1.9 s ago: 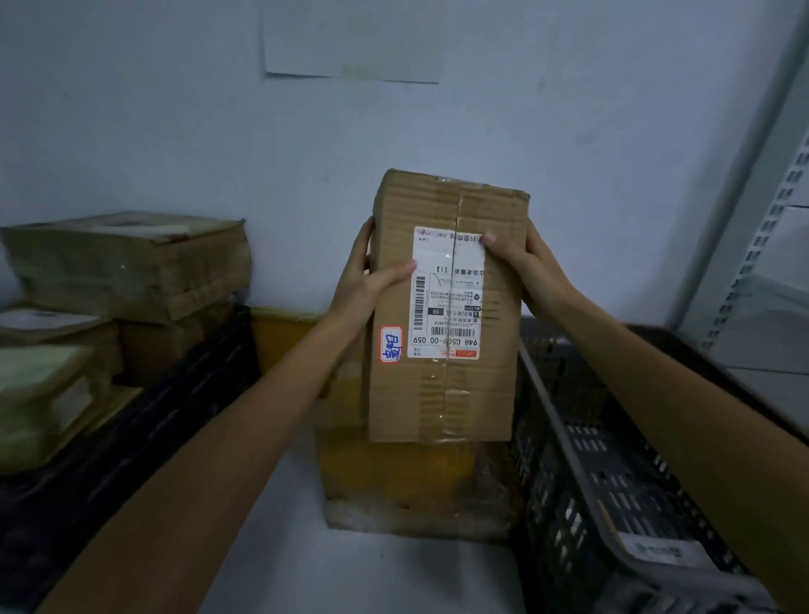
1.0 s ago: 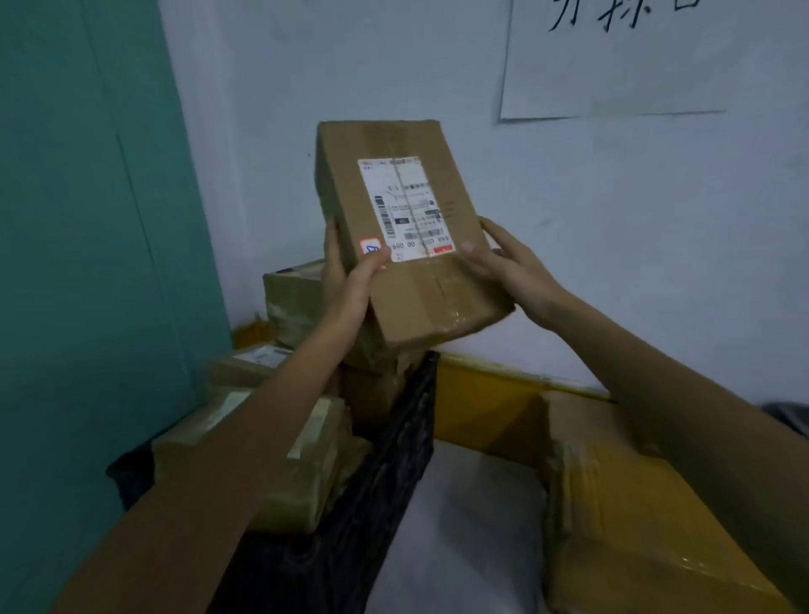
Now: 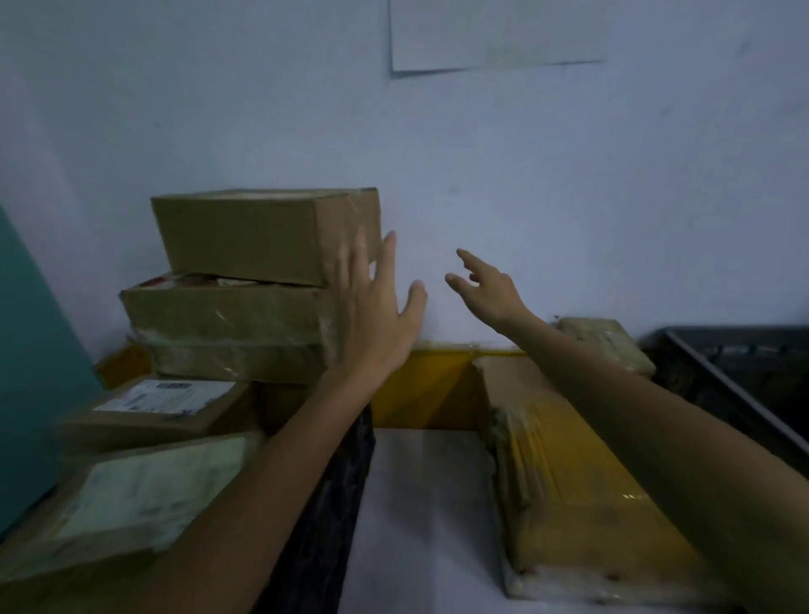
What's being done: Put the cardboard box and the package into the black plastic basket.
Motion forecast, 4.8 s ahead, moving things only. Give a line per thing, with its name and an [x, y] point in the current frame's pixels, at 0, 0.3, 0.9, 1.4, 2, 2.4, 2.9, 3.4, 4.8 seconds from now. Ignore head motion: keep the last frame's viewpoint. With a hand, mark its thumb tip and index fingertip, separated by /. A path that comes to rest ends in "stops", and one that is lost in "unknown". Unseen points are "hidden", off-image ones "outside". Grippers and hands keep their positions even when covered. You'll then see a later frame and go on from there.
small tape-wrapped box: [607, 346] [607, 346] [608, 356] [647, 279] [660, 291] [672, 305] [804, 352] outside outside
left hand: [418, 276]/[388, 226] [568, 333]/[549, 306] [623, 381]/[578, 336] [645, 314]/[622, 264] [664, 292]/[612, 294] [673, 316]/[598, 295] [801, 373]/[711, 326] outside outside
right hand: [447, 269]/[459, 246] [599, 310]/[611, 283] [621, 343]/[621, 322] [685, 257]/[642, 267] [682, 272]/[685, 227] [684, 286]/[662, 256] [799, 336]/[798, 313] outside outside

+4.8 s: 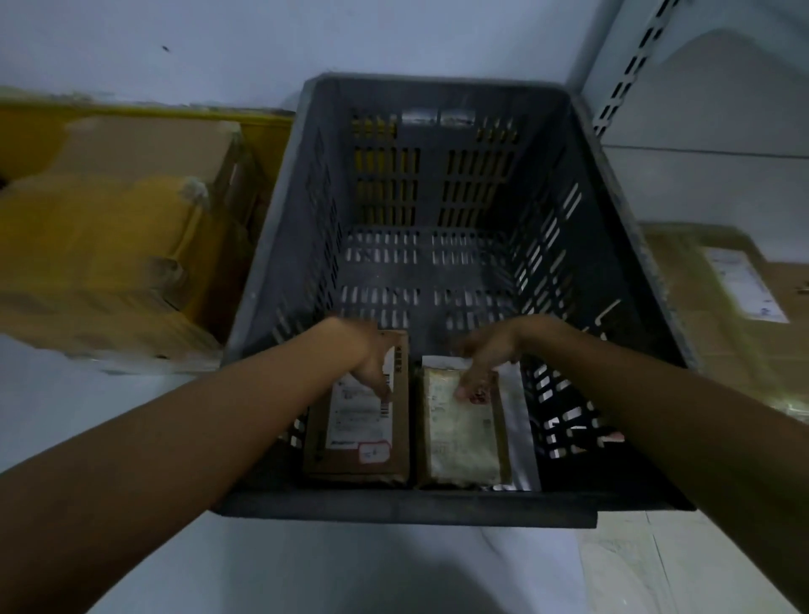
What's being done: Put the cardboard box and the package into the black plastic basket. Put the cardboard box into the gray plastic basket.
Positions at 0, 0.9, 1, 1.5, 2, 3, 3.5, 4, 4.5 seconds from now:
small tape-wrapped box: [463, 427] [452, 409] [452, 409] [452, 409] [452, 409] [452, 409] [452, 409] hidden hidden
yellow taped package: [107, 260] [95, 269] [98, 271] outside outside [444, 53] [440, 262] [423, 357] [434, 374]
left hand: [398, 395]/[402, 329] [29, 285]/outside [22, 283]/outside outside outside [252, 56]/outside [385, 260]/[316, 130] [399, 322]/[372, 256] [337, 249]/[316, 167]
right hand: [452, 391]/[442, 349] [107, 238]/[164, 171] [109, 238]/[168, 175] [28, 72]/[94, 95] outside outside [507, 199]/[533, 182] [479, 321]/[491, 302] [393, 183]/[442, 75]

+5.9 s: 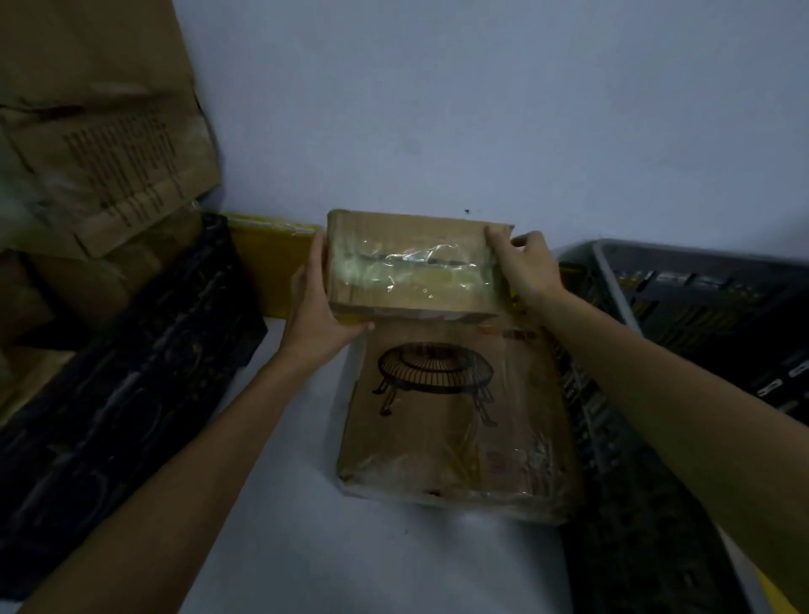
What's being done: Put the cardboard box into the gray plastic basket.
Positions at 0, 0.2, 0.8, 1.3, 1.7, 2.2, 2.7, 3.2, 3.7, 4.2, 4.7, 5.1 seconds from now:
cardboard box with torn white and blue label: [415, 266] [428, 235] [528, 245] [785, 279] outside outside outside outside stops
flat cardboard box with grill drawing: [455, 418] [455, 418] [455, 418] [455, 418] [455, 418] [455, 418] [455, 418] [455, 418] [455, 418] [453, 411] [423, 410] [392, 327]
left hand: [375, 321]/[317, 231] [373, 255]/[327, 218] [461, 227]/[417, 195] [727, 273]/[644, 213] outside outside outside [584, 335]/[565, 265] [409, 392]/[395, 348] [368, 447]/[353, 404] [339, 442]/[308, 394] [216, 303]/[227, 279]
right hand: [492, 221]/[505, 238] [542, 168]/[512, 187] [632, 204]/[637, 188] outside outside outside outside [738, 259]/[756, 142] [505, 318]/[546, 279] [498, 411]/[537, 400] [475, 414]/[507, 389] [569, 280]/[537, 324]

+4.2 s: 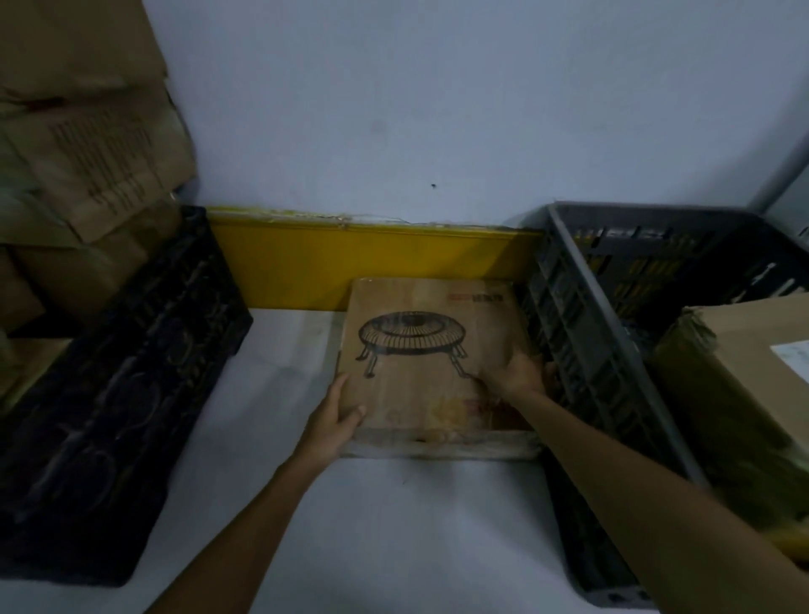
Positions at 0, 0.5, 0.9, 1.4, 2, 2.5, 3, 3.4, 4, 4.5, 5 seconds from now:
flat cardboard box with grill drawing: [436, 367] [409, 366] [374, 281] [376, 345] [378, 242] outside outside outside [758, 244] [770, 259] [784, 265]
left hand: [362, 406]/[344, 371] [335, 402]/[301, 365] [211, 272]/[217, 255] [285, 312]/[243, 287] [283, 248]/[219, 234] [532, 13]/outside [757, 103]/[653, 79] [748, 121]/[652, 121] [677, 204]/[593, 219] [683, 216]/[610, 238] [694, 208]/[617, 239]
right hand: [477, 365]/[511, 354] [456, 367]/[484, 345] [525, 232]/[500, 270] [456, 290]/[476, 257] [483, 157]/[507, 162] outside outside outside outside outside outside

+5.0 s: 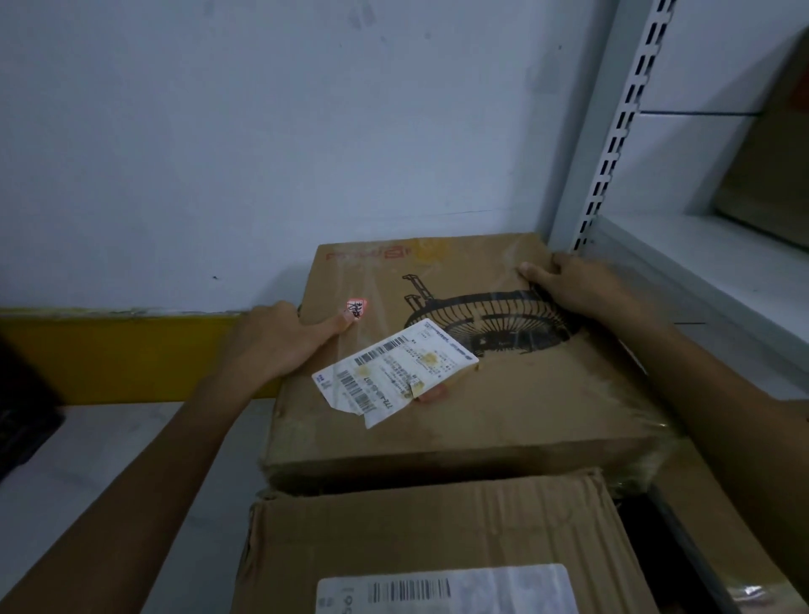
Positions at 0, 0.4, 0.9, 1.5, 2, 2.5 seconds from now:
flat cardboard box with grill drawing: [453, 354] [450, 365] [451, 370] [447, 384] [446, 386] [446, 377]
left hand: [355, 306]/[313, 335] [356, 332]/[306, 345] [357, 342]/[317, 303] [392, 341]/[361, 296] [391, 342]/[362, 300] [373, 356]/[331, 317]
right hand: [521, 260]/[549, 267] [522, 284]/[551, 278] [520, 292]/[541, 267] [483, 322]/[496, 289] [481, 327]/[495, 296] [502, 332]/[519, 304]

